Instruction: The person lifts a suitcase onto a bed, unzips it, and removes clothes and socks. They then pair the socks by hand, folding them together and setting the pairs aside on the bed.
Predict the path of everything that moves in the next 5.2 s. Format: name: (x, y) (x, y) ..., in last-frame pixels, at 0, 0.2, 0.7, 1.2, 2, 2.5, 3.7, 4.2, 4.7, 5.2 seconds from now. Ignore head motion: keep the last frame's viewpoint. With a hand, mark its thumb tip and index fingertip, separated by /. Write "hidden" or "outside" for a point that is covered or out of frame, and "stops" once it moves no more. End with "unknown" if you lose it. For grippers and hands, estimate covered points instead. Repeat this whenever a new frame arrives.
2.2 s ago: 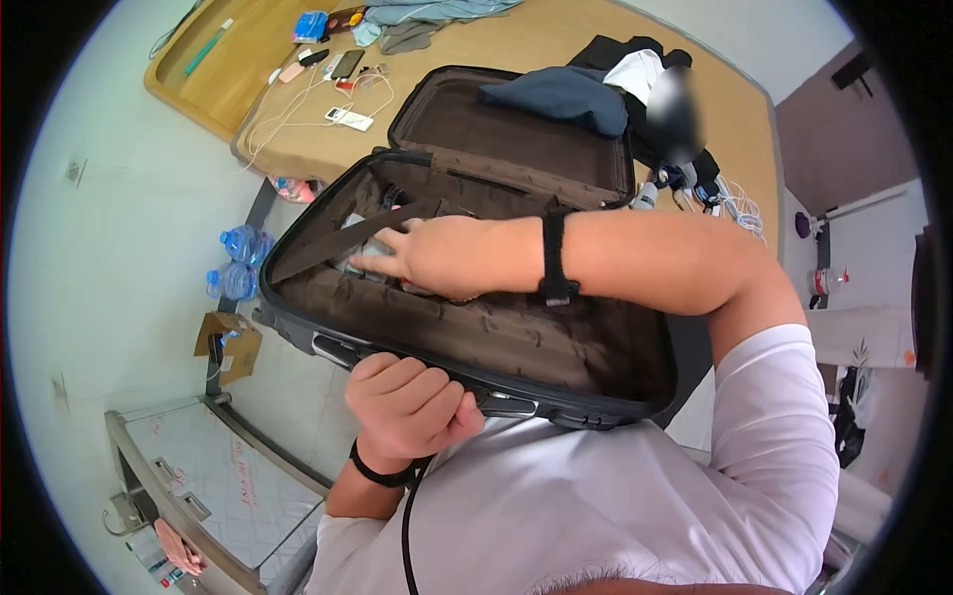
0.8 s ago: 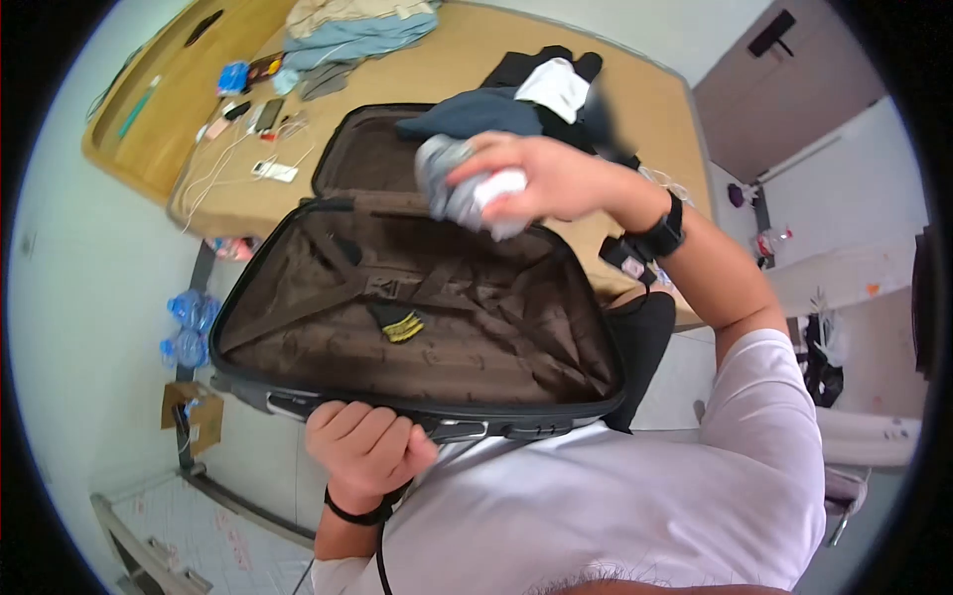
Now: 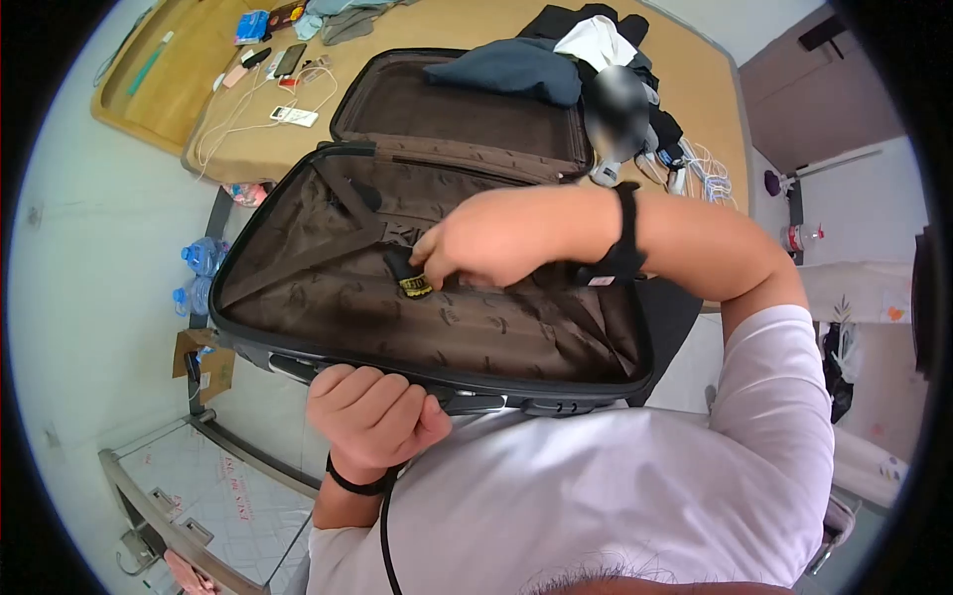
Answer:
dark gray hard-shell suitcase: (439, 245) (430, 242) (456, 227) (455, 225) (450, 225) (496, 211) (505, 199) (478, 191) (482, 185) (493, 242)
rolled black socks with yellow print: (408, 274) (409, 275) (520, 114) hidden hidden hidden hidden hidden hidden hidden
left hand: (422, 389)/(415, 402) (423, 390)/(413, 403) (421, 392)/(409, 406) (426, 387)/(412, 400) (415, 393)/(402, 404) (419, 391)/(405, 400) (426, 387)/(406, 402) (413, 380)/(398, 394) (393, 338)/(383, 351) (379, 339)/(354, 281)
right hand: (467, 276)/(451, 283) (461, 285)/(458, 284) (574, 139)/(542, 133) (552, 112)/(545, 107) (405, 204)/(399, 203) (624, 89)/(613, 80) (625, 103)/(633, 109) (597, 90)/(599, 72) (656, 153)/(671, 90) (644, 237)/(669, 178)

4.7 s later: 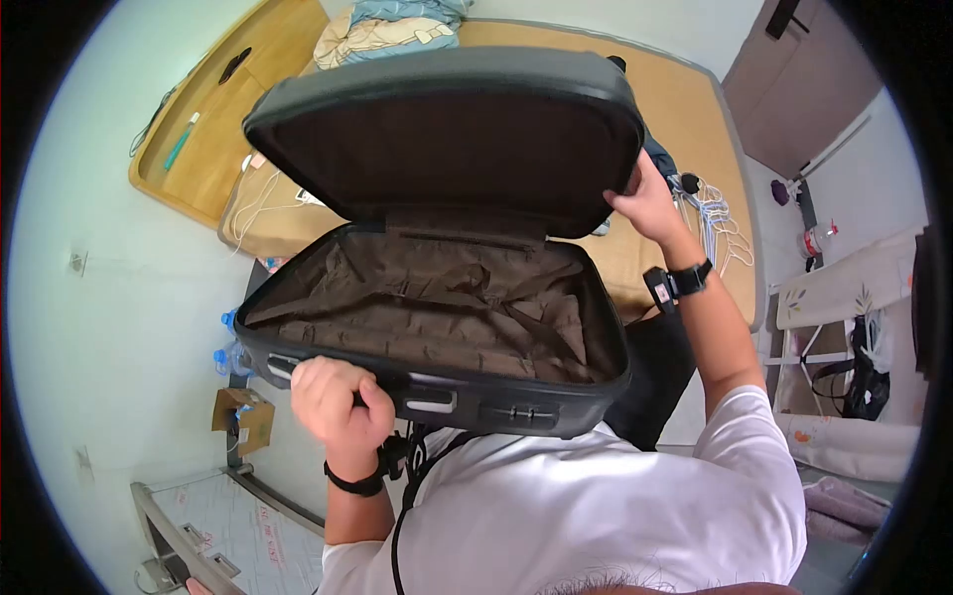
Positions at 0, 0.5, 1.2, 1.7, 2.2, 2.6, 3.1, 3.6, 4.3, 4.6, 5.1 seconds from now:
dark gray hard-shell suitcase: (439, 253) (462, 299) (481, 280) (485, 271) (494, 270) (491, 272) (409, 314) (403, 288) (295, 323) (315, 357) (312, 354)
left hand: (373, 372)/(366, 382) (361, 372)/(343, 330) (353, 397)/(335, 360) (334, 394)/(314, 357) (321, 388)/(306, 342) (349, 355)/(337, 305) (382, 353)/(364, 336) (280, 350)/(257, 338) (229, 391)/(228, 387) (287, 416)/(292, 413) (283, 431)/(284, 422)
right hand: (611, 194)/(616, 129) (605, 275)/(613, 215) (559, 215)/(544, 212) (557, 223)/(549, 228) (622, 255)/(619, 267) (620, 289)/(621, 292) (437, 354)/(460, 339) (625, 230)/(600, 202) (315, 258)/(307, 241) (310, 336)/(309, 324) (328, 373)/(325, 365)

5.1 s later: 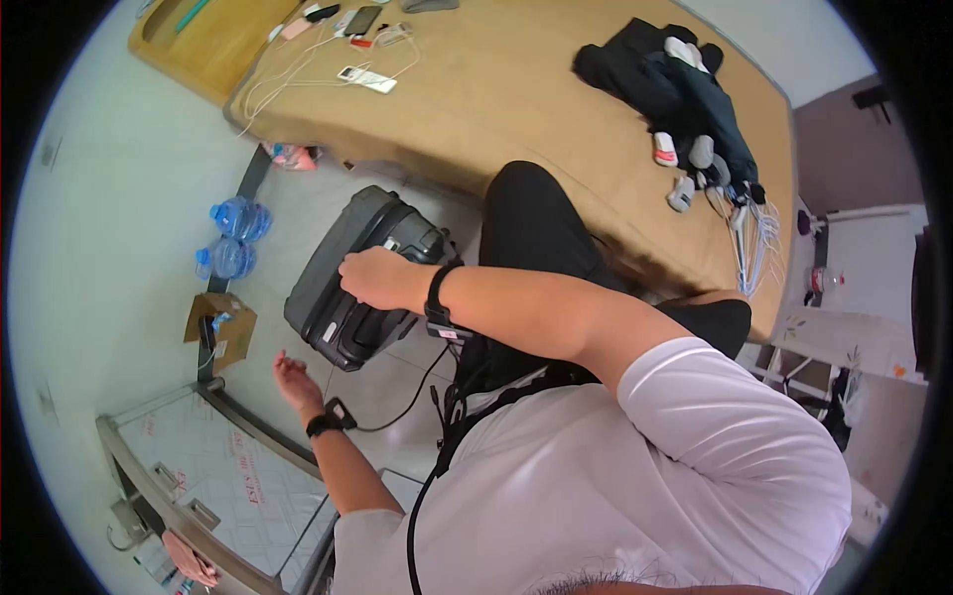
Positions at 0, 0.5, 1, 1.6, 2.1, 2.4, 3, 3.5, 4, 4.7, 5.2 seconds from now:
dark gray hard-shell suitcase: (362, 280) (398, 281) (359, 277) (445, 270) stops
slate blue garment: (709, 109) (709, 109) (709, 109) (709, 109) (709, 109) (709, 109) (760, 147) (693, 4) (805, 145) stops
bunch of white and black clothes: (685, 54) (685, 54) (685, 54) (685, 54) (685, 54) (685, 54) (685, 54) (685, 54) (675, 78) (680, 23) outside
left hand: (283, 361)/(285, 350) (370, 283)/(351, 265) (312, 251)/(288, 254) (568, 245)/(567, 241) (619, 232)/(606, 228) (701, 141)/(693, 133) (739, 110)/(734, 106) outside (693, 86)/(683, 65) outside outside
right hand: (365, 300)/(361, 289) (623, 199)/(614, 195) (715, 254)/(709, 250) (722, 344)/(722, 335) (711, 279)/(705, 280) (719, 217)/(711, 217) (758, 221)/(752, 220) (740, 208)/(735, 209) (729, 213)/(724, 213) (713, 216)/(708, 216) (710, 218)/(704, 218)

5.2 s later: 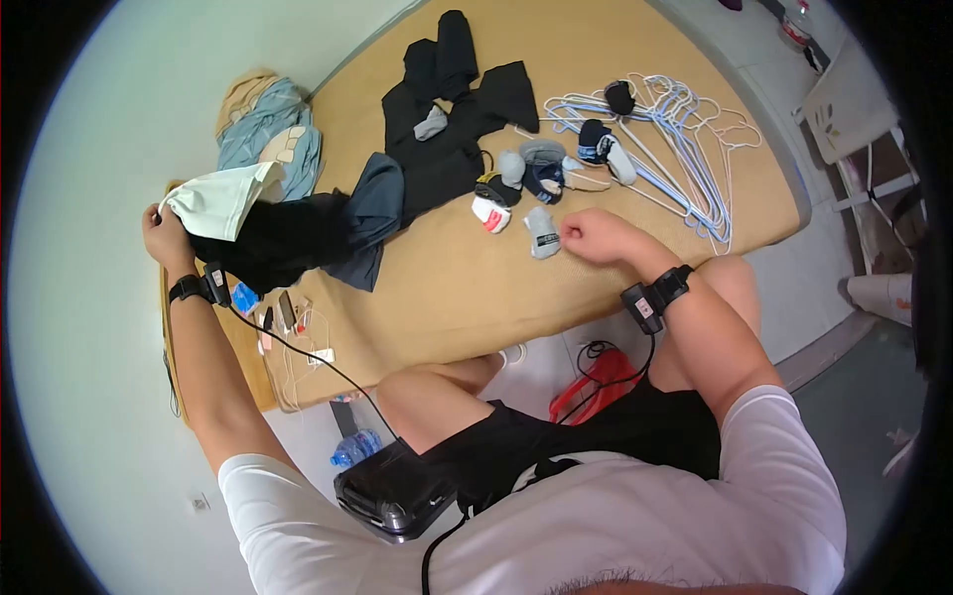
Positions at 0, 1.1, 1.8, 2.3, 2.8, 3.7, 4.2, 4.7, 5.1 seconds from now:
bunch of white and black clothes: (250, 223) (327, 282) stops
rolled gray socks: (430, 123) (442, 113) (428, 133) (437, 106) (562, 132) stops
black trousers: (444, 146) (444, 146) (444, 146) (444, 146) (486, 101) (371, 173) (350, 261) stops
folded black garment: (445, 57) (445, 57) (445, 57) (445, 57) (445, 57) (445, 57) (451, 57) (388, 131) (351, 186)
left hand: (172, 203)/(169, 201) (441, 137)/(436, 108) (441, 151)/(429, 129) (447, 121)/(435, 108) (495, 135)/(498, 108) (299, 174)/(276, 184) (463, 99)/(464, 71) (319, 152)/(313, 157) (390, 223)/(387, 217)
right hand: (568, 243)/(570, 242) (580, 253)/(582, 252) (575, 256)/(580, 255) (575, 257)/(580, 253) (578, 254)/(584, 253) (578, 254)/(581, 253) (584, 253)/(585, 255) (577, 256)/(578, 254) (562, 257)/(563, 252)

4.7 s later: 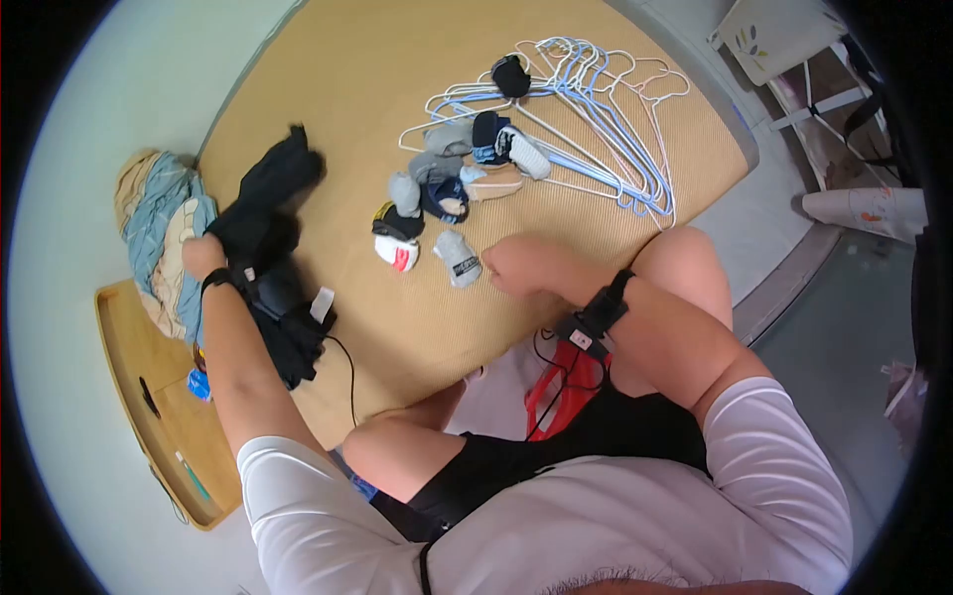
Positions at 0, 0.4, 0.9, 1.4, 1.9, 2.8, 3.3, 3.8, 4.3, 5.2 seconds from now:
folded black garment: (271, 186) (254, 256) stops
light gray socks with black patches: (457, 259) (457, 259) (452, 259) (428, 282) (408, 276) (384, 268) (390, 265) (403, 261) (382, 265) (361, 282)
left hand: (208, 237)/(204, 244) (295, 300)/(290, 292) (430, 300)/(436, 288) (415, 301)/(410, 285) (389, 288)/(390, 268) (379, 272)/(374, 263) (368, 285)/(373, 266) (371, 282)/(379, 265) (334, 285)/(349, 288) (292, 304)/(280, 301)
right hand: (501, 277)/(503, 272) (484, 287)/(485, 278) (453, 292)/(460, 269) (432, 305)/(435, 287) (414, 297)/(416, 286) (387, 292)/(388, 271) (398, 255)/(399, 249) (410, 255)/(407, 246) (414, 222)/(418, 219) (409, 227)/(408, 224)

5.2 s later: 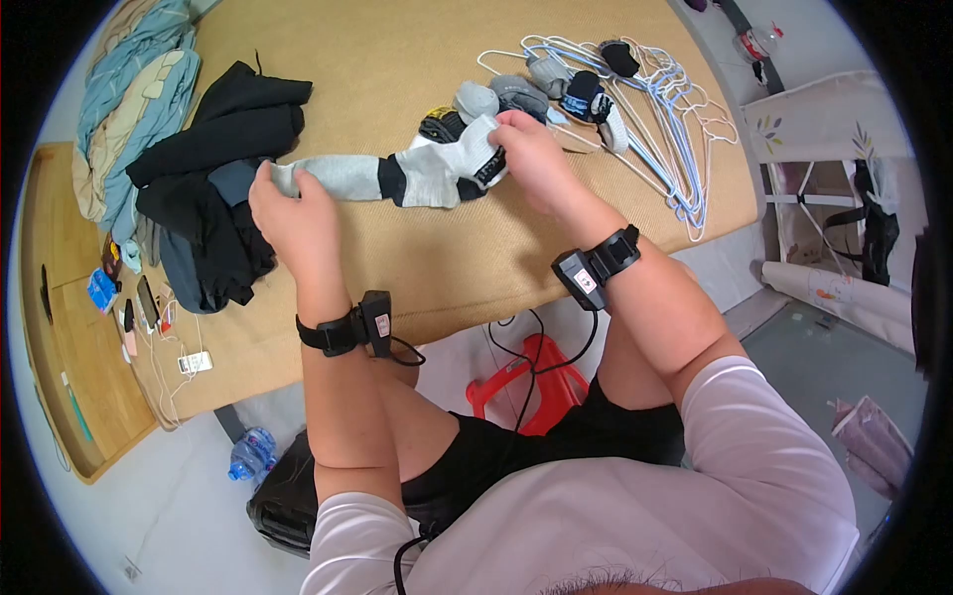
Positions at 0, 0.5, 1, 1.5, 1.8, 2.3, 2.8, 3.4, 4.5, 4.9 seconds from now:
light gray socks with black patches: (399, 176) (388, 194) (424, 191) (453, 184) (436, 198) (443, 217) (423, 220) (437, 182) (440, 200) (441, 185)
left hand: (294, 170)/(272, 165) (443, 212)/(431, 198) (432, 190)/(422, 187) (431, 192)/(431, 186) (422, 178)/(423, 172) (402, 172)/(394, 175) (378, 168)/(378, 174) (427, 173)/(432, 182) (439, 190)/(440, 182) (428, 192)/(423, 187)
right hand: (495, 133)/(487, 131) (447, 191)/(446, 195) (451, 167)/(451, 181) (477, 139)/(474, 157) (453, 173)/(455, 185) (455, 179)/(455, 179) (465, 267)/(457, 252) (446, 172)/(443, 159) (449, 198)/(444, 186) (455, 178)/(450, 163)

